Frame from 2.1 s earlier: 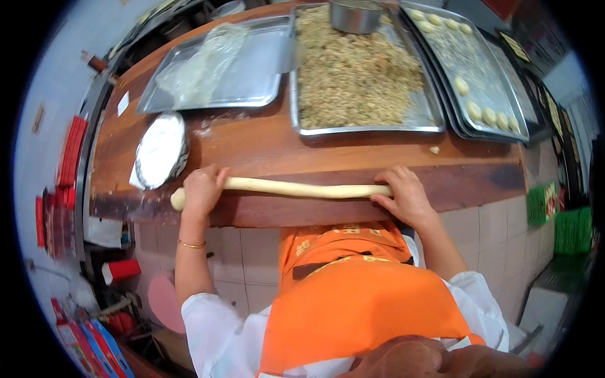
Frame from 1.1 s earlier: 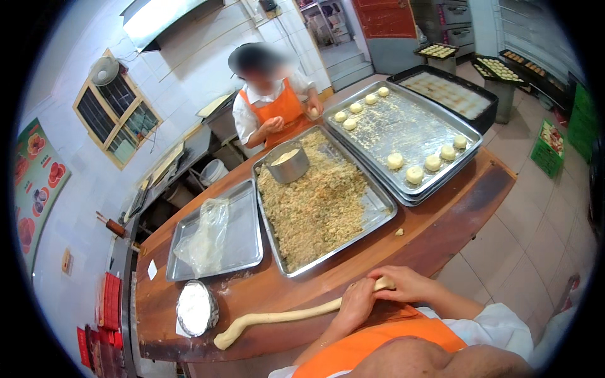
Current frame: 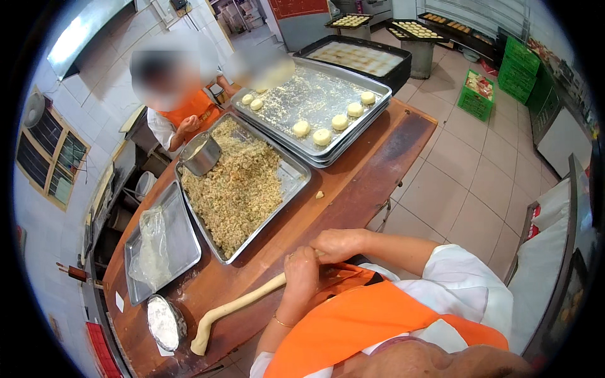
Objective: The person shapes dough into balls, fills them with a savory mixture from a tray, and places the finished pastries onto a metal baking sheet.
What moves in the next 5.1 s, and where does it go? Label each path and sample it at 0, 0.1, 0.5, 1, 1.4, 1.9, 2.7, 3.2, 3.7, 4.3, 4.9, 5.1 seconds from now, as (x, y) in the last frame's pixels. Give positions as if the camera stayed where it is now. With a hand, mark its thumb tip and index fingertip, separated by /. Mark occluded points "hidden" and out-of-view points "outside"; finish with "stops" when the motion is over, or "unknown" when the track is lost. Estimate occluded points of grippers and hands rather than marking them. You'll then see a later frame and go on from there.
round dough pastry: hidden hidden hidden (323, 224) (308, 235) (298, 243) (296, 245) (301, 247) (305, 249) (293, 241) stops
small dough lump: hidden hidden hidden hidden hidden hidden hidden hidden hidden hidden (328, 247) (323, 235)
left hand: (314, 258)/(313, 255) (315, 257)/(313, 255) (322, 251)/(320, 250) (333, 252)/(323, 242) (306, 236)/(296, 219) (289, 242)/(286, 235) (290, 249)/(285, 239) (314, 225)/(315, 207) (320, 219)/(315, 199) (317, 264)/(311, 253) (323, 254)/(318, 254) (324, 253)/(319, 252)
right hand: (318, 261)/(320, 254) (319, 258)/(322, 253) (327, 251)/(333, 249) (324, 233)/(316, 235) (310, 237)/(299, 225) (322, 198)/(316, 195) (301, 239)/(299, 234) (321, 221)/(319, 219) (322, 219)/(322, 218) (315, 263)/(312, 250) (327, 249)/(326, 245) (322, 234)/(320, 231)

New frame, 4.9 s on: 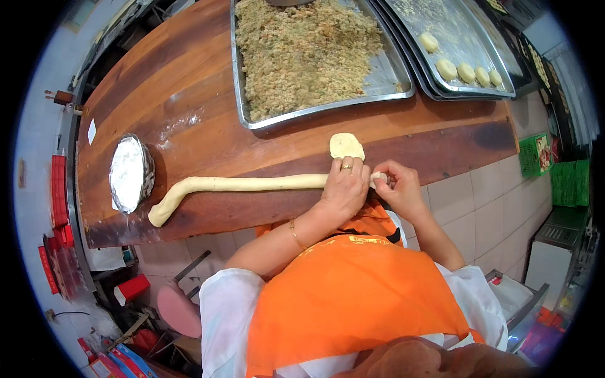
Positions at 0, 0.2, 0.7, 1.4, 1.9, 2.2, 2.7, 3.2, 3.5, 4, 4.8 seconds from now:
long dough rope: (260, 184) (256, 184) (233, 183) stops
round dough pastry: (346, 146) (346, 146) (341, 145) (351, 154) (349, 160) (347, 163) (350, 157) (352, 152) (347, 149) (270, 177) (264, 182)
small dough lump: (378, 178) (386, 164) hidden hidden hidden hidden hidden hidden hidden hidden hidden
left hand: (363, 179)/(360, 176) (365, 179)/(362, 175) (342, 186)/(350, 162) (351, 125)/(363, 117) (383, 163)/(403, 135) (387, 155)/(403, 128) (384, 146)/(396, 121) (342, 149)/(351, 134) (339, 147)/(339, 143) (257, 171)/(268, 157) (251, 178)/(258, 167)
right hand: (376, 179)/(377, 175) (386, 163)/(385, 158) (350, 149)/(352, 145) (365, 139)/(362, 133) (400, 158)/(396, 158) (400, 156)/(400, 156) (404, 153)/(403, 152) (404, 152)/(400, 151) (378, 104)/(375, 84) (355, 54)/(359, 47) (330, 79)/(342, 71)

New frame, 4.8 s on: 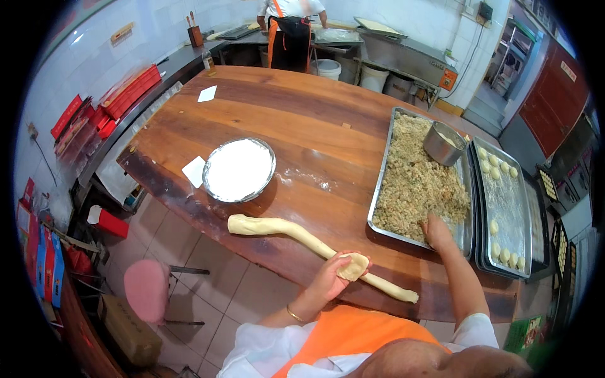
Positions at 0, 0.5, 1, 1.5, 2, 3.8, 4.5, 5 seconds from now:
round dough pastry: (353, 266) (348, 267) (347, 268) (350, 265) (366, 267) (414, 210) (423, 211) (416, 221)
left hand: (349, 259)/(358, 255) (344, 257)/(356, 257) (342, 260)/(355, 257) (350, 258)/(359, 253) (367, 262)/(376, 259) (419, 204)/(423, 205) (421, 206)/(427, 202) (411, 198)/(423, 208)
right hand: (421, 223)/(430, 221) (441, 200)/(437, 208) (447, 199)/(442, 208) (459, 195)/(449, 200) (462, 200)/(453, 213) (422, 222)/(427, 207) (422, 224)/(430, 215) (422, 227)/(426, 222)

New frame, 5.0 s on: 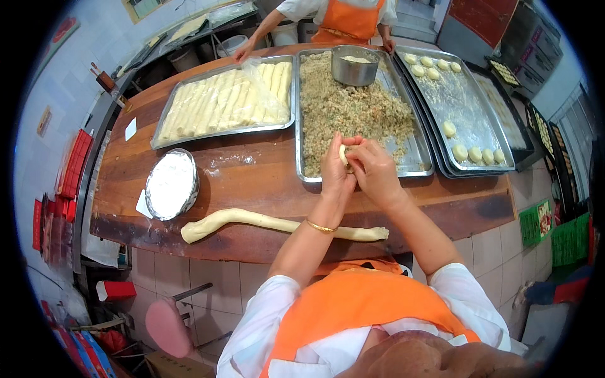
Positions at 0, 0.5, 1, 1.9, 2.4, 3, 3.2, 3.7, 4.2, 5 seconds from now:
round dough pastry: (345, 156) (349, 168) (346, 165) (353, 177) (346, 184) (355, 188) (360, 192) (366, 195) (371, 191) (369, 207)
left hand: (333, 134)/(351, 138) (328, 139)/(340, 149) (337, 144)/(353, 148) (339, 157)/(353, 158) (337, 165)/(354, 170) (337, 165)/(360, 163) (346, 179)/(363, 177) (350, 180)/(371, 180) (355, 189)/(361, 178) (362, 208)/(368, 194)
right hand: (352, 160)/(352, 154) (350, 163)/(346, 141) (365, 147)/(365, 131) (351, 178)/(346, 149) (351, 189)/(342, 154) (343, 199)/(340, 170) (344, 196)/(342, 173) (352, 194)/(349, 163) (358, 192)/(344, 179) (375, 200)/(346, 199)

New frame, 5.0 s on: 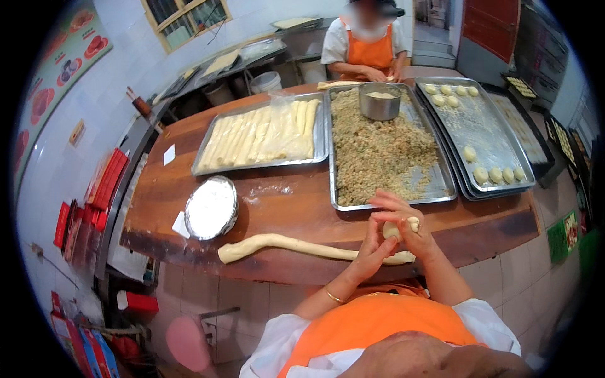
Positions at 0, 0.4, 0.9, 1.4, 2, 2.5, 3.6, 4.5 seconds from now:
round dough pastry: (395, 229) (394, 228) (391, 231) (395, 238) (394, 233) (393, 238) (378, 224) (372, 227)
left hand: (389, 230)/(395, 218) (391, 229)/(392, 209) (386, 233)/(396, 218) (388, 244)/(397, 237) (390, 234)/(399, 223) (390, 235)/(399, 226) (367, 217)/(381, 214) (362, 220)/(376, 216)
right hand: (399, 220)/(375, 222) (399, 218)/(374, 218) (397, 221)/(369, 217) (401, 225)/(370, 226) (408, 217)/(372, 217) (403, 219)/(370, 224) (391, 221)/(393, 217) (386, 228)/(386, 223)

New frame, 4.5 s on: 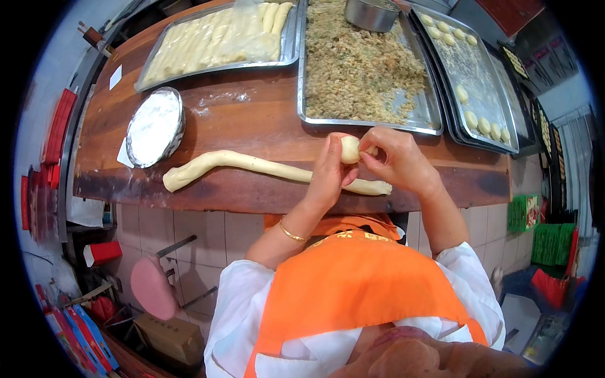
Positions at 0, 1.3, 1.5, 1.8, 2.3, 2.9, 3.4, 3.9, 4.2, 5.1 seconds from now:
round dough pastry: (349, 149) (274, 133) (269, 132) (268, 133) (267, 133) (267, 134) (259, 122) (334, 137) (426, 121) (475, 99)
left hand: (338, 139)/(353, 136) (285, 140)/(282, 120) (274, 128)/(268, 114) (282, 102)/(268, 86) (281, 110)/(271, 89) (279, 145)/(271, 118) (256, 121)/(257, 112) (344, 137)/(343, 124) (360, 141)/(359, 123) (324, 158)/(327, 151)
right hand: (367, 153)/(368, 147) (359, 160)/(351, 150) (369, 163)/(364, 150) (384, 165)/(381, 151) (389, 164)/(385, 153) (384, 172)/(381, 163) (380, 169)/(375, 162) (344, 157)/(349, 122) (420, 131)/(431, 107) (483, 97)/(483, 95)

